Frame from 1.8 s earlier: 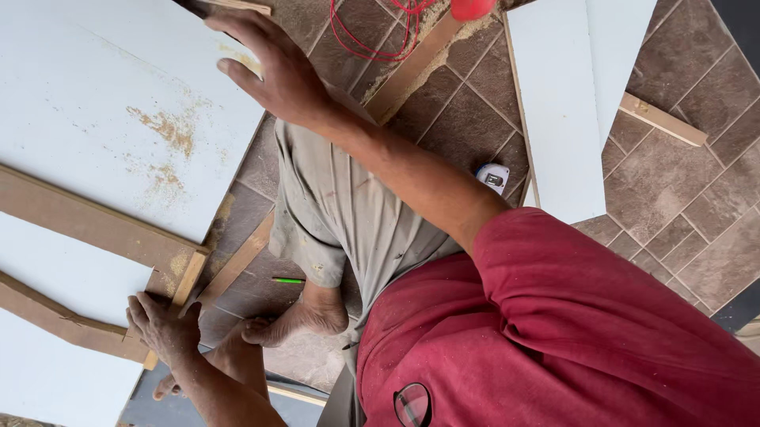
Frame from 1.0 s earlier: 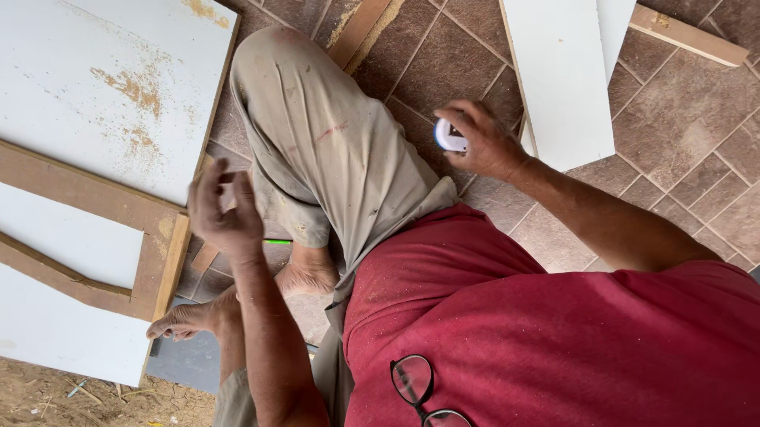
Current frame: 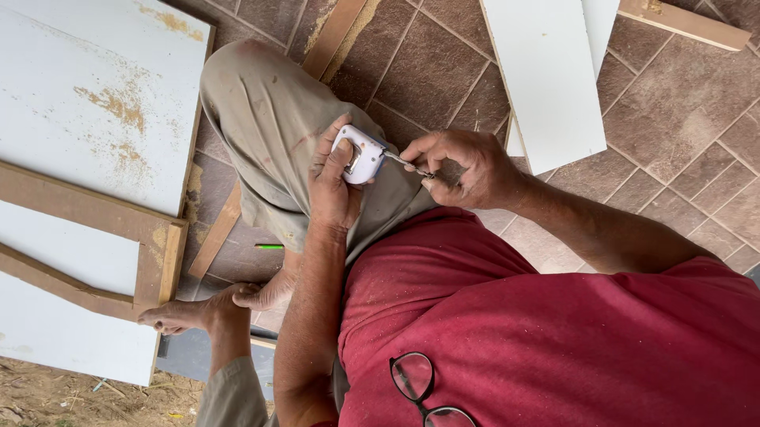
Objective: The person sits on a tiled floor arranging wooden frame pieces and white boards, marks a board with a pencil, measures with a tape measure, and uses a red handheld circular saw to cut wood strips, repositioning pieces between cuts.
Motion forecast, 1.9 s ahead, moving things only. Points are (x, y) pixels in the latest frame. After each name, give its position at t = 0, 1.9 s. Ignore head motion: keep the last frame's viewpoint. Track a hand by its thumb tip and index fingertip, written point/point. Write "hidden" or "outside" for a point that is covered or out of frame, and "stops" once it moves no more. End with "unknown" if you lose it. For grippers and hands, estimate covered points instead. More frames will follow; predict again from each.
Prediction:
white and blue tape measure: (359, 154) (587, 21)
left hand: (353, 143)/(357, 122) (403, 99)/(399, 106)
right hand: (428, 172)/(439, 165) (573, 3)/(588, 3)

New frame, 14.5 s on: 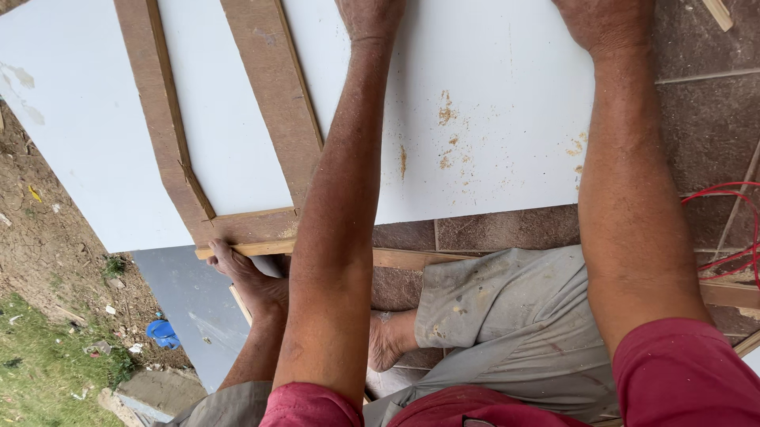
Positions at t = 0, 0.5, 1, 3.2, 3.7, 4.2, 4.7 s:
white and blue tape measure: hidden (560, 156) (680, 154) hidden hidden (674, 188) (674, 188)
brown wooden guide frame: (226, 107) (226, 107) (226, 107) (339, 150) (340, 151) (346, 118) (348, 116)

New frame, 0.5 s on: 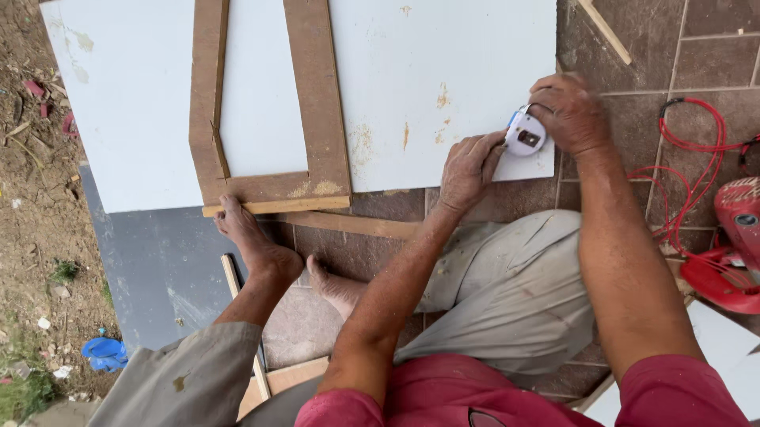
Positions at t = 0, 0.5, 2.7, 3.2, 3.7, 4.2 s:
white and blue tape measure: (525, 133) (608, 155) hidden hidden (604, 166) (604, 166)
brown wooden guide frame: (264, 83) (264, 83) (348, 139) (349, 139) (358, 113) (360, 111)
left hand: (503, 147)/(505, 128) (425, 257)/(431, 247) (396, 211)/(400, 167) (395, 210)/(401, 166) (394, 207)/(402, 163) (395, 214)/(403, 164)
right hand: (534, 109)/(539, 105) (622, 169)/(641, 157) unknown

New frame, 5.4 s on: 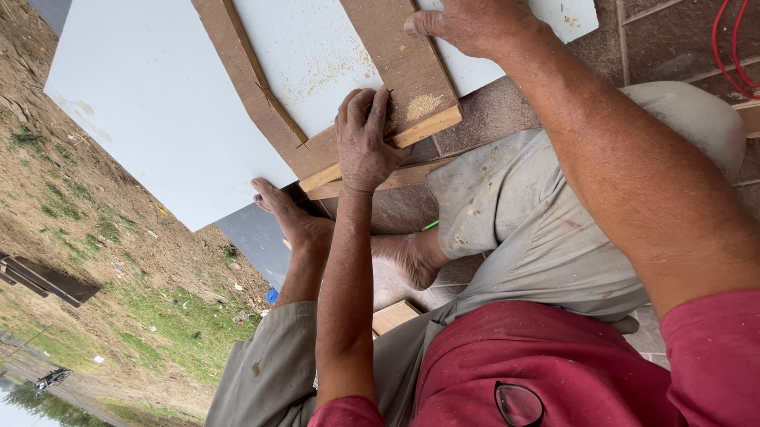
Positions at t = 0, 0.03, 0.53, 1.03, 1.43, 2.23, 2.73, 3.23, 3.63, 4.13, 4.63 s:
brown wooden guide frame: (313, 57) (314, 57) (317, 64) (320, 46) (302, 9) (306, 19) (306, 9) outside outside outside outside
left hand: (406, 138)/(384, 88) (406, 138)/(384, 88) (406, 140)/(386, 88) (410, 129)/(388, 82) (409, 132)/(384, 78) (410, 138)/(387, 83) (409, 121)/(383, 67) (410, 121)/(382, 64) (409, 119)/(380, 63) (409, 109)/(378, 57) (426, 100)/(397, 39)
right hand: (414, 30)/outside (414, 30)/(434, 1) (412, 29)/(433, 8) (414, 26)/outside (410, 24)/outside (416, 29)/outside (404, 8)/outside (397, 8)/outside (393, 2)/outside (517, 119)/(528, 66) (638, 6)/outside

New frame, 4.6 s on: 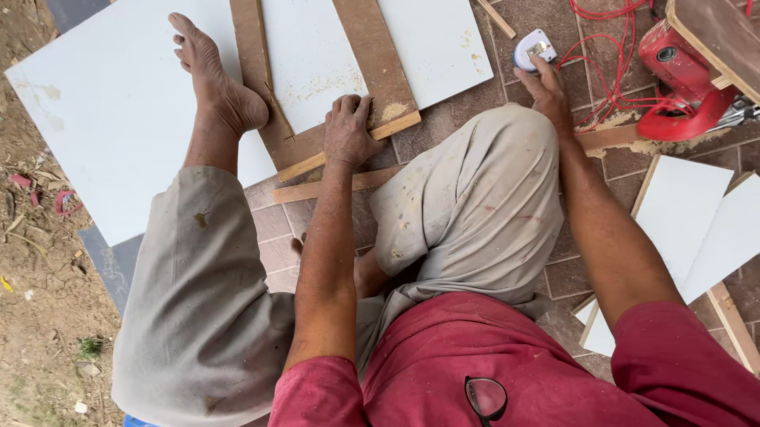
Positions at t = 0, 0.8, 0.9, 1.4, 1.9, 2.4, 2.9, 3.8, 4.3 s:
white and blue tape measure: (534, 51) (549, 277) (549, 277) (549, 277) hidden hidden hidden hidden hidden
brown wooden guide frame: (315, 50) (302, 31) (314, 52) (323, 48) (340, 60) (348, 67) (348, 80) (348, 95) (346, 98)
red circular saw with wooden base plate: (698, 74) (698, 74) (698, 74) (718, 38) (536, 55) (418, 107) (430, 107) (434, 81) (439, 71)
left hand: (382, 141)/(367, 94) (379, 143)/(367, 101) (382, 141)/(368, 99) (392, 130)/(383, 83) (398, 126)/(391, 78) (409, 130)/(398, 79) (406, 134)/(393, 82) (403, 139)/(389, 90) (399, 141)/(388, 93)
right hand: (506, 99)/(516, 60) (591, 184)/(576, 176) (667, 153)/(625, 144) outside/(759, 50) (659, 42)/(663, 23) (522, 124)/(524, 100) (515, 151)/(515, 132) (505, 140)/(506, 123) (502, 128)/(504, 114)

